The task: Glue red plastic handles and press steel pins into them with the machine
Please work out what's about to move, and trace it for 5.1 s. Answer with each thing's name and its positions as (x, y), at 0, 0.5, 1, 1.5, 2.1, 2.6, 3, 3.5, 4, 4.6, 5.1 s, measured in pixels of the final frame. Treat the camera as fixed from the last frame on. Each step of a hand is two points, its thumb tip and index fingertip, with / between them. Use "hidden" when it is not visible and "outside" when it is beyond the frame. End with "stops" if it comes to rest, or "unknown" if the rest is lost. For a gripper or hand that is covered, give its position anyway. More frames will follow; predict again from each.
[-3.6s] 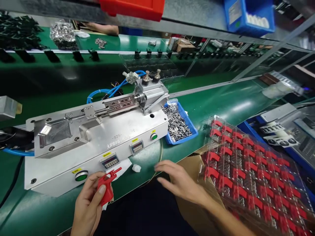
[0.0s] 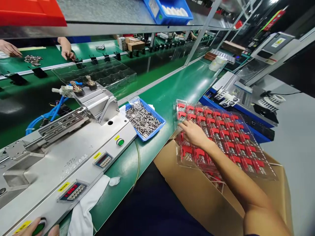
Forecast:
white glue bottle with blue label: (115, 181) (115, 181) (115, 181) (115, 181) (105, 182) (100, 187) (98, 189) (116, 174) (110, 175) stops
red plastic handle: hidden hidden (176, 133) (94, 212) (76, 211) (76, 213) (76, 213) (90, 210) (82, 210) (21, 229) outside
steel pin: hidden hidden hidden hidden hidden hidden hidden hidden hidden (96, 122) outside
right hand: (185, 130)/(178, 127) (182, 133)/(175, 124) (165, 130)/(160, 122) (110, 199)/(99, 179) (100, 186)/(101, 186) (96, 190)/(102, 191) (98, 190)/(102, 191) (121, 176)/(110, 172) (138, 119)/(136, 120) (92, 122)/(95, 123) outside

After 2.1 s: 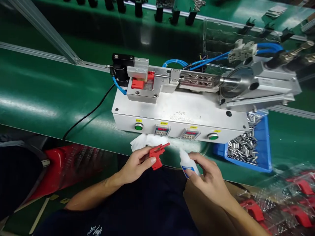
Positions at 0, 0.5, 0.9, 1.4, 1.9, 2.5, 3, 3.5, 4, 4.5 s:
white glue bottle with blue label: (188, 165) (186, 167) (185, 167) (180, 159) (182, 158) stops
red plastic handle: (140, 81) (140, 81) (140, 81) (140, 81) (140, 81) (140, 81) (140, 81) (149, 65) (195, 112) (196, 114)
red plastic handle: (157, 155) (157, 157) (157, 156) (152, 158) (151, 154) (138, 131) (126, 80) (120, 58) (156, 73) (142, 82)
steel pin: hidden hidden hidden hidden hidden (271, 128) (168, 72) hidden hidden hidden
left hand: (157, 156)/(162, 153) (158, 158)/(161, 159) (158, 158)/(160, 159) (153, 156)/(152, 145) (158, 159)/(153, 144) (142, 133)/(142, 124) (131, 78)/(133, 67) (120, 48)/(122, 36) (148, 71)/(151, 75) (136, 118)/(140, 112)
right hand: (186, 165)/(184, 165) (183, 165)/(181, 169) (182, 166)/(180, 168) (179, 163)/(175, 151) (246, 144)/(241, 142) (277, 128)/(259, 124) (171, 70)/(165, 75) (155, 67)/(152, 71) (205, 108)/(199, 108) (225, 136)/(220, 132)

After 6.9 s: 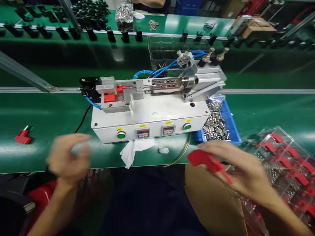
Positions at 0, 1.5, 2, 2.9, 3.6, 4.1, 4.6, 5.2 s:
white glue bottle with blue label: (164, 151) (159, 162) (159, 161) (161, 152) (164, 148) stops
red plastic handle: (112, 96) (112, 96) (112, 96) (112, 96) (112, 96) (112, 96) (112, 96) (113, 86)
red plastic handle: (207, 161) (146, 156) (146, 155) (143, 156) (129, 155) (126, 147) (115, 127) (107, 92)
steel pin: hidden hidden hidden hidden hidden (222, 110) (131, 82) hidden
left hand: (111, 148)/(112, 140) (144, 156)/(146, 148) (143, 156)/(145, 148) (141, 155)/(141, 147) (139, 154)/(134, 145) (128, 147)/(128, 141) (107, 127)/(108, 117) (81, 90)/(67, 76)
right hand: (207, 162)/(200, 151) (158, 161)/(163, 162) (157, 160)/(163, 162) (163, 154)/(160, 152) (217, 128)/(208, 127) (223, 108)/(216, 107) (133, 79)/(130, 83) (120, 80)/(116, 82)

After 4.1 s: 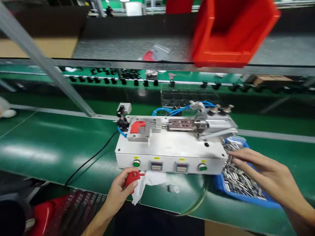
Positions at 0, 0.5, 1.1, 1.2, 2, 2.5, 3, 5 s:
red plastic handle: (137, 127) (137, 127) (134, 122) (137, 121) (162, 142) (170, 144) (61, 160) (61, 160)
red plastic handle: (132, 178) (126, 156) (127, 126) (126, 124) (143, 123) (138, 125) (133, 128) (133, 128)
steel pin: (229, 158) (148, 120) hidden hidden hidden hidden hidden hidden
left hand: (136, 180)/(136, 172) (125, 156)/(127, 147) (119, 130)/(114, 121) (118, 124)/(113, 116) (135, 121)/(137, 121) (132, 137)/(134, 131) (134, 165)/(137, 162) (116, 178)/(123, 168)
right hand: (229, 156)/(223, 154) (150, 119)/(147, 121) (140, 119)/(138, 119) (141, 120)/(138, 121) (167, 137)/(166, 138) (179, 146)/(174, 142) (203, 167)/(202, 169) (232, 202)/(226, 184)

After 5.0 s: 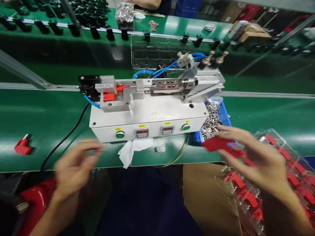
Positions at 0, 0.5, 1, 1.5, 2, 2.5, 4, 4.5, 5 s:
white glue bottle with blue label: (160, 149) (160, 149) (160, 157) (156, 163) (157, 165) (158, 166) (160, 145) stops
red plastic handle: (219, 145) (135, 155) (139, 153) (141, 155) (141, 156) (140, 156) (131, 154) (126, 153) (125, 149)
steel pin: hidden hidden hidden hidden hidden hidden hidden (228, 120) (131, 80)
left hand: (100, 149)/(108, 138) (134, 154)/(138, 151) (140, 155)/(141, 149) (142, 158)/(143, 151) (142, 158)/(142, 151) (142, 158)/(142, 152) (137, 152)/(134, 146) (132, 149)/(129, 144) (126, 150)/(126, 141)
right hand: (218, 148)/(215, 135) (168, 151)/(161, 142) (160, 158)/(161, 158) (155, 164)/(157, 164) (156, 168)/(159, 166) (157, 168)/(160, 167) (209, 127)/(207, 131) (226, 120)/(225, 116) (137, 78)/(134, 81)

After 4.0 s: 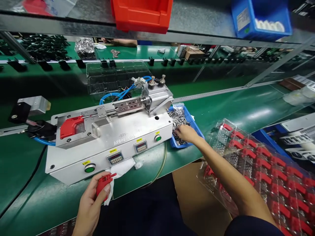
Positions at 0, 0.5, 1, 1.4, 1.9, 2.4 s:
red plastic handle: (70, 126) (70, 126) (70, 126) (70, 126) (61, 119) (119, 124)
red plastic handle: (104, 184) (105, 182) (112, 170) (103, 178) (116, 162) (103, 106)
steel pin: hidden (180, 123) (86, 108) (81, 109) hidden hidden
left hand: (109, 180)/(108, 173) (102, 178)/(101, 172) (95, 182)/(95, 172) (74, 197)/(78, 186) (81, 182)/(81, 171) (69, 116)/(72, 115)
right hand: (177, 130)/(176, 133) (178, 124)/(179, 120) (92, 105)/(89, 109) (85, 112)/(86, 112) (65, 109)/(68, 113) (122, 119)/(123, 119)

